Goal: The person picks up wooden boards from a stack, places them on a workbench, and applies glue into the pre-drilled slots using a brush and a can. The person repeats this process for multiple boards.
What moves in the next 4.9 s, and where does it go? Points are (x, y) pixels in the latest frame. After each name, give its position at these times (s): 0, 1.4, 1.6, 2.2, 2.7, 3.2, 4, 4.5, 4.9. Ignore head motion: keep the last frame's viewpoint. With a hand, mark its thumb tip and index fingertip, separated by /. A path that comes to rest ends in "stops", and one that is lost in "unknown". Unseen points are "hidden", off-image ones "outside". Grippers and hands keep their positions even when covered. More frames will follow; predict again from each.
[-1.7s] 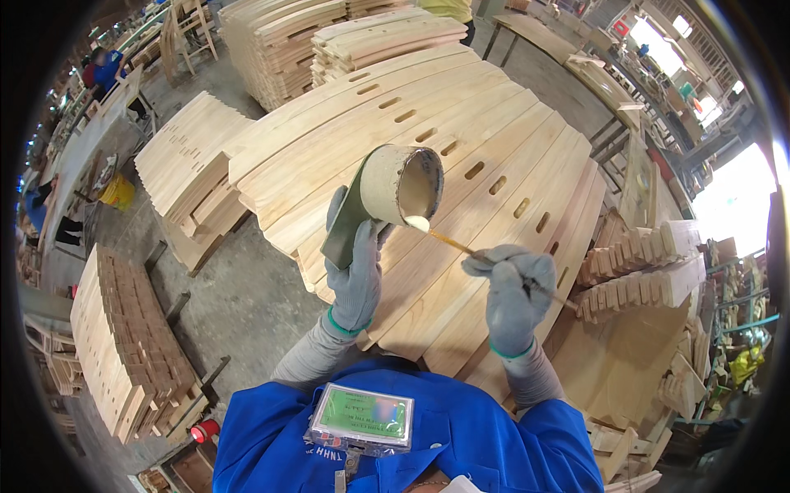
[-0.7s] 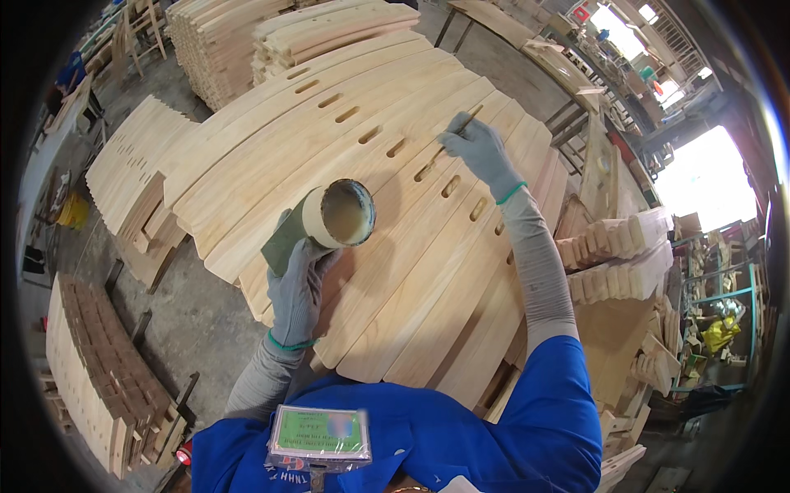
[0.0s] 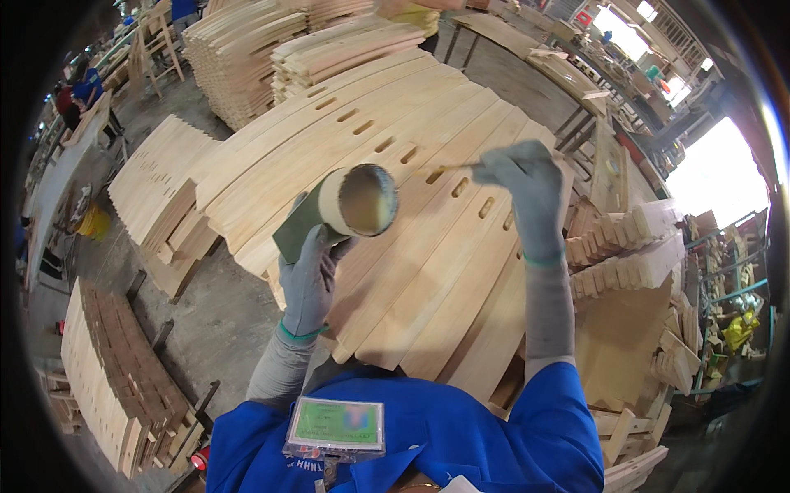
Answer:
glue can with green sheet: (354, 202) (326, 205) (325, 201) (328, 201) (325, 194) (324, 185) (309, 176) (308, 194) (309, 196)
thin wooden glue brush: (488, 164) (449, 124) (435, 123) (442, 120) (462, 117) (412, 270) (397, 252) (416, 111) (398, 110)
left hand: (317, 231)/(310, 202) (296, 233)/(299, 211) (292, 224)/(293, 206) (294, 226)/(298, 206) (293, 222)/(291, 198) (291, 232)/(269, 201) (280, 228)/(262, 199) (278, 222)/(279, 199) (278, 222)/(279, 202)
right hand: (492, 161)/(495, 157) (453, 112)/(457, 118) (428, 113)/(437, 120) (426, 122)/(437, 127) (457, 114)/(461, 113) (413, 271)/(418, 275) (407, 249)/(423, 247) (410, 96)/(419, 104) (387, 109)/(400, 114)

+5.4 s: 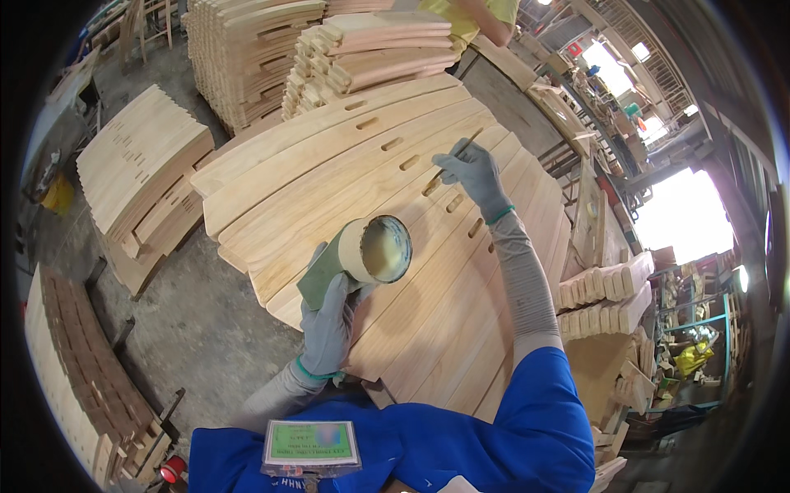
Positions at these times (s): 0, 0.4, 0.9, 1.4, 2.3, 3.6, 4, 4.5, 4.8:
glue can with green sheet: (372, 251) (367, 244) (412, 268) (379, 231) (338, 209) (314, 195) (292, 190) (306, 194) (282, 175)
thin wooden glue brush: (454, 159) (501, 162) (568, 315) (501, 299) (444, 137) (466, 203) (401, 348) (418, 294) (385, 216)
left hand: (338, 281)/(328, 248) (335, 277)/(325, 241) (343, 311)/(339, 271) (325, 279)/(311, 240) (298, 230)/(302, 205) (262, 237)/(260, 199) (261, 262)/(217, 212) (255, 248)/(226, 190) (258, 227)/(227, 192)
right hand: (440, 159)/(450, 165) (500, 157)/(500, 156) (556, 316)/(568, 312) (511, 305)/(520, 305) (440, 123)/(445, 133) (468, 188)/(477, 187) (402, 359)/(413, 363) (406, 305)/(437, 300) (402, 225)/(422, 229)

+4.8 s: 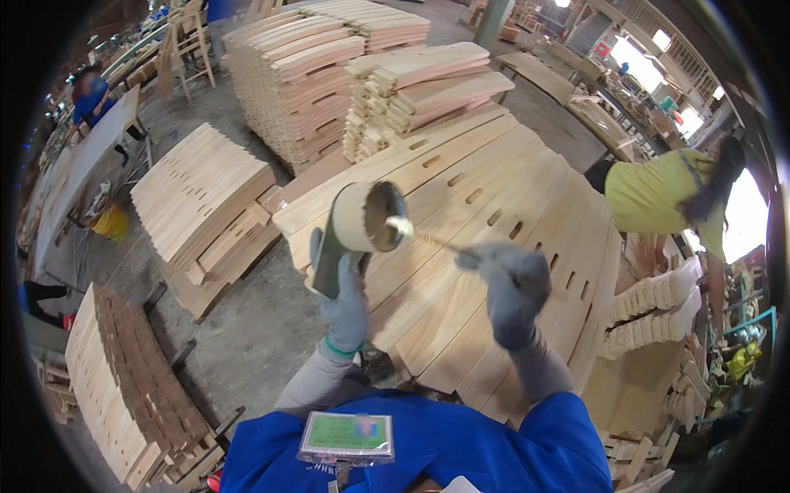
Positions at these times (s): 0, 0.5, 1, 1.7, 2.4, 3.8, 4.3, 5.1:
glue can with green sheet: (367, 218) (368, 228) (369, 228) (366, 225) (393, 230) (362, 213) (358, 215) (368, 202)
thin wooden glue brush: (464, 251) (475, 153) (479, 150) (519, 152) (510, 274) (458, 133) (445, 133) (460, 242)
left hand: (348, 264)/(316, 233) (340, 256)/(327, 231) (344, 257)/(326, 229) (340, 254)/(327, 225) (339, 273)/(341, 245) (334, 240)/(327, 218) (332, 241)/(323, 218) (338, 246)/(316, 212)
right hand: (479, 258)/(495, 261) (470, 140)/(476, 146) (470, 146)/(476, 151) (511, 152)/(511, 150) (522, 278)/(532, 276) (450, 122)/(457, 126) (436, 130)/(443, 133) (452, 250)/(467, 245)

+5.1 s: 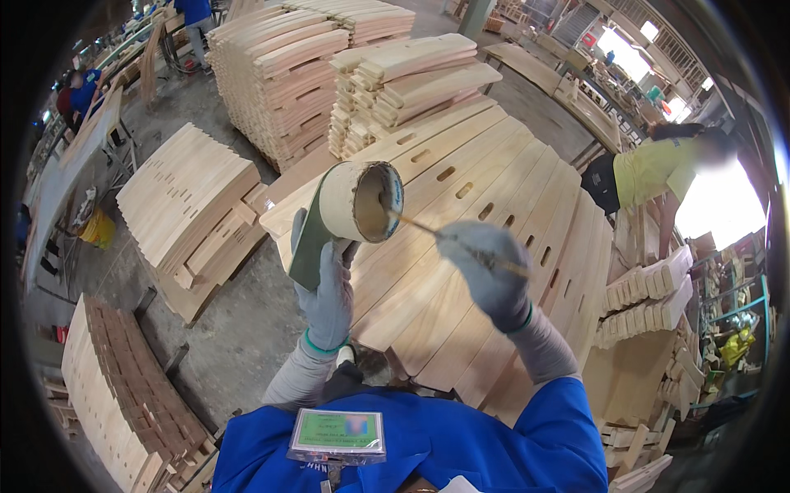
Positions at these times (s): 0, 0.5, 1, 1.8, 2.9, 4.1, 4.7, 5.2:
glue can with green sheet: (358, 202) (358, 204) (322, 194) (342, 207) (353, 209) (270, 397) (259, 447) (320, 446)
thin wooden glue brush: (456, 242) (456, 283) (425, 190) (432, 106) (486, 140) (520, 385) (521, 377) (530, 367)
left hand: (329, 249)/(305, 215) (315, 253)/(295, 214) (305, 232)/(284, 208) (319, 239)/(302, 213) (329, 235)/(323, 215) (257, 426)/(255, 407) (251, 463)/(238, 441) (279, 470)/(289, 441)
right hand: (447, 250)/(462, 245) (461, 292)/(481, 288) (448, 195)/(459, 194) (421, 102)/(428, 103) (490, 132)/(491, 139) (504, 397)/(510, 382) (504, 388)/(510, 375) (510, 385)/(512, 371)

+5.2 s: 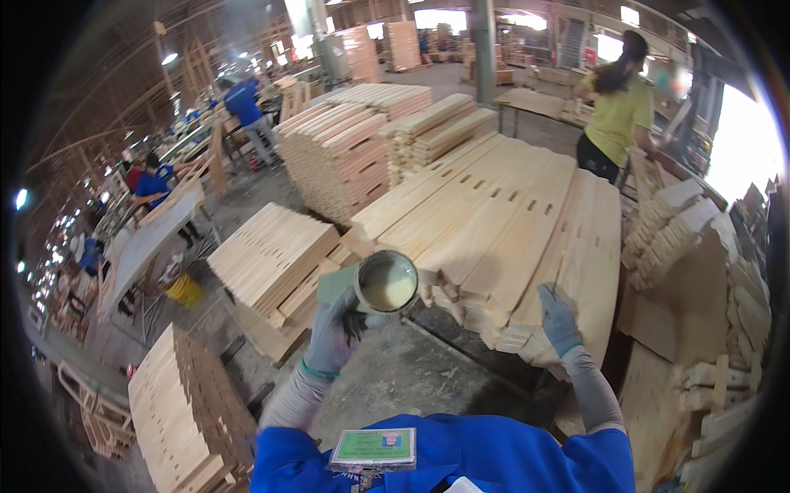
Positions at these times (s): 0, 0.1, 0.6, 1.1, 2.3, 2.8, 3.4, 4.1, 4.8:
glue can with green sheet: (384, 285) (387, 288) (388, 309) (363, 329) (630, 265) (606, 241) (587, 241) (560, 278) (561, 279)
thin wooden glue brush: (555, 282) (556, 284) (557, 281) (551, 280) (676, 275) (657, 259) (636, 272) (620, 231) (620, 235)
left hand: (352, 305)/(364, 288) (367, 309)/(378, 291) (374, 335)/(374, 311) (347, 349)/(353, 332) (613, 263)/(602, 243) (584, 255)/(584, 238) (574, 256)/(561, 241) (547, 297)/(544, 282) (546, 297)/(542, 280)
right hand: (546, 305)/(541, 288) (548, 305)/(542, 286) (548, 305)/(543, 286) (545, 300)/(543, 291) (667, 278)/(673, 271) (661, 261)/(663, 257) (640, 272)/(644, 269) (617, 224)/(620, 228) (615, 238)/(620, 240)

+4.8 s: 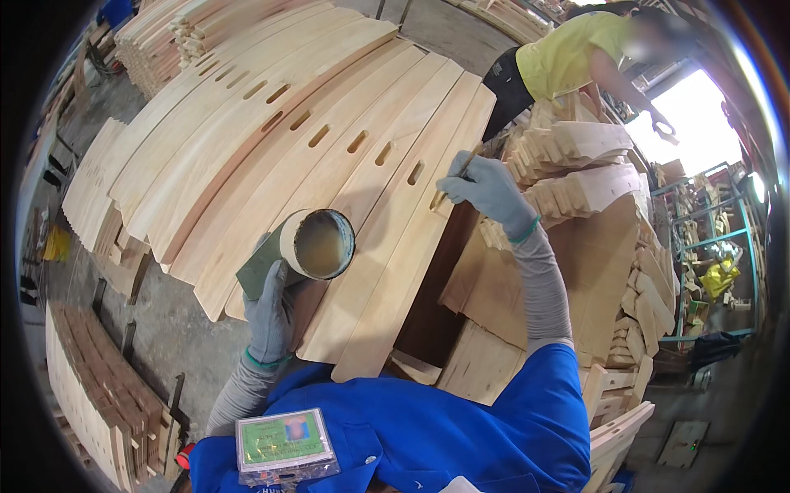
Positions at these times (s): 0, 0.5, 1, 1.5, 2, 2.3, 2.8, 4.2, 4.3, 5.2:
glue can with green sheet: (314, 244) (324, 223) (330, 220) (321, 205) (306, 229) (308, 231) (310, 232) (284, 201) (283, 200) (294, 230)
thin wooden glue brush: (459, 174) (479, 185) (458, 268) (429, 286) (469, 143) (446, 134) (451, 142) (427, 259) (422, 268) (411, 117)
left hand: (280, 277)/(275, 247) (277, 251)/(275, 220) (261, 262)/(265, 235) (279, 248)/(264, 206) (276, 257)/(263, 226) (278, 258)/(267, 227) (277, 257)/(268, 227) (221, 255)/(212, 211) (225, 254)/(210, 203) (263, 255)/(254, 226)
right hand: (446, 179)/(456, 182) (493, 182)/(497, 180) (466, 262)/(473, 260) (438, 283)/(445, 285) (465, 133)/(469, 139) (437, 124)/(443, 130) (440, 141)/(449, 143) (457, 261)/(469, 259) (448, 265)/(464, 259) (401, 106)/(410, 112)

